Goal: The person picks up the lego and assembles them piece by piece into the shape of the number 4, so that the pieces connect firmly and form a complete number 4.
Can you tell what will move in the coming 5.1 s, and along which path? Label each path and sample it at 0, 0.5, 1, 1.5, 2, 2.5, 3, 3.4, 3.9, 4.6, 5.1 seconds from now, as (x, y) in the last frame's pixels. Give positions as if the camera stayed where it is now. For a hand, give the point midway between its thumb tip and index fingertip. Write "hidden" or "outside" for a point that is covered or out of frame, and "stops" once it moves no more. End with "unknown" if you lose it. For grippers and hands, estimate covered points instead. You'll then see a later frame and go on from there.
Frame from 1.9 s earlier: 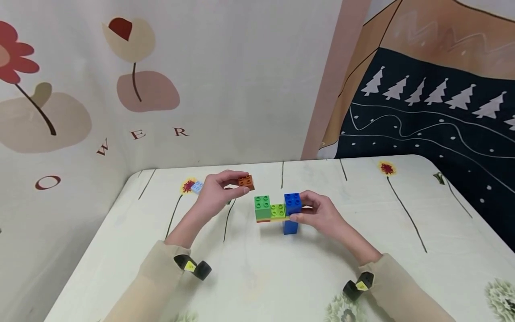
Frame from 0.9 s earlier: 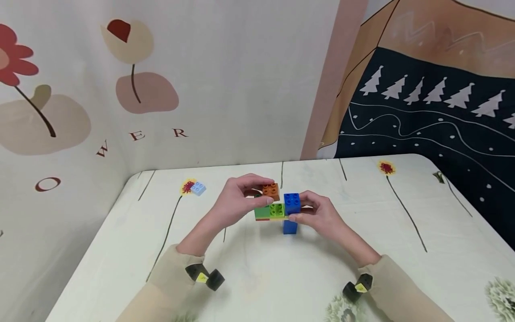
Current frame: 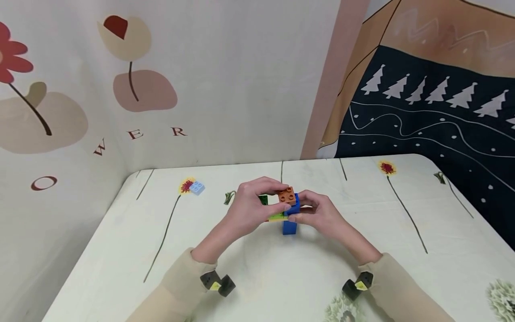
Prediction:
left hand: (284, 198) (287, 198) (286, 198) (284, 196) (284, 196) (285, 196) (286, 197) (288, 197) (288, 198) (280, 188) (223, 174)

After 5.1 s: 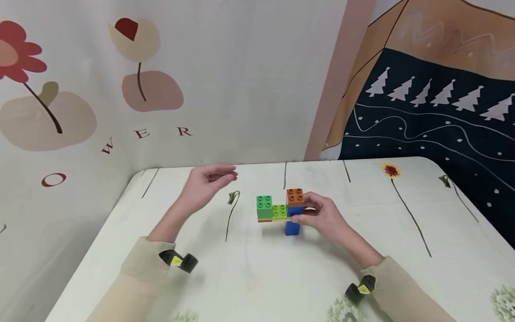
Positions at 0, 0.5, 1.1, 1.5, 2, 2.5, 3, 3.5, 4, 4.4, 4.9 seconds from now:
light blue lego brick: (202, 187) (202, 187) (202, 187) (202, 187) (201, 186) (202, 189) (214, 196) (227, 195) (236, 194) (245, 192) (251, 196)
left hand: (227, 174) (190, 177) (184, 185) (188, 185) (194, 187) (194, 189) (206, 196) (220, 197) (229, 196) (238, 194) (244, 199)

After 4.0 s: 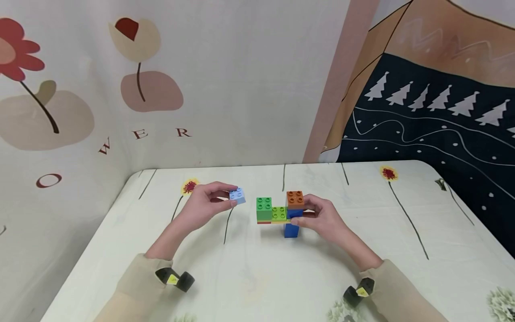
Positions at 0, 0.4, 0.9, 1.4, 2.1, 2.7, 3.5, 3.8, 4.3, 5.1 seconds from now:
light blue lego brick: (237, 196) (246, 194) (253, 199) (256, 200) (262, 199) stops
left hand: (229, 198) (238, 196) (244, 201) (248, 201) (256, 202) stops

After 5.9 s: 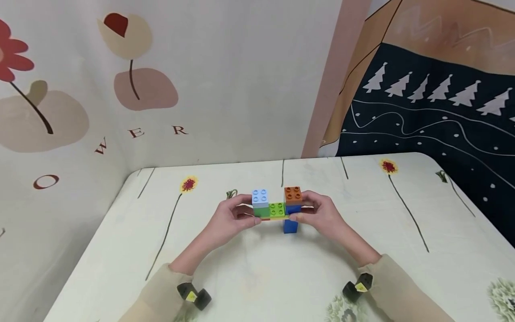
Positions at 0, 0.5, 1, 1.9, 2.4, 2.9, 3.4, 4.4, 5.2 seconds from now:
multicolored lego assembly: (280, 211) (280, 211) (280, 211) (279, 208) (277, 199) (276, 194) (276, 191) stops
brown lego brick: (293, 195) (293, 195) (293, 195) (293, 188) (287, 175) (285, 169) (284, 167) (282, 168) (279, 171)
light blue lego brick: (260, 198) (260, 198) (261, 198) (262, 188) (260, 176) stops
left hand: (253, 210) (255, 211) (255, 212) (251, 202) (248, 192) (248, 186) (249, 184) (250, 183) (250, 187)
right hand: (283, 208) (284, 208) (284, 208) (285, 205) (284, 193) (282, 186) stops

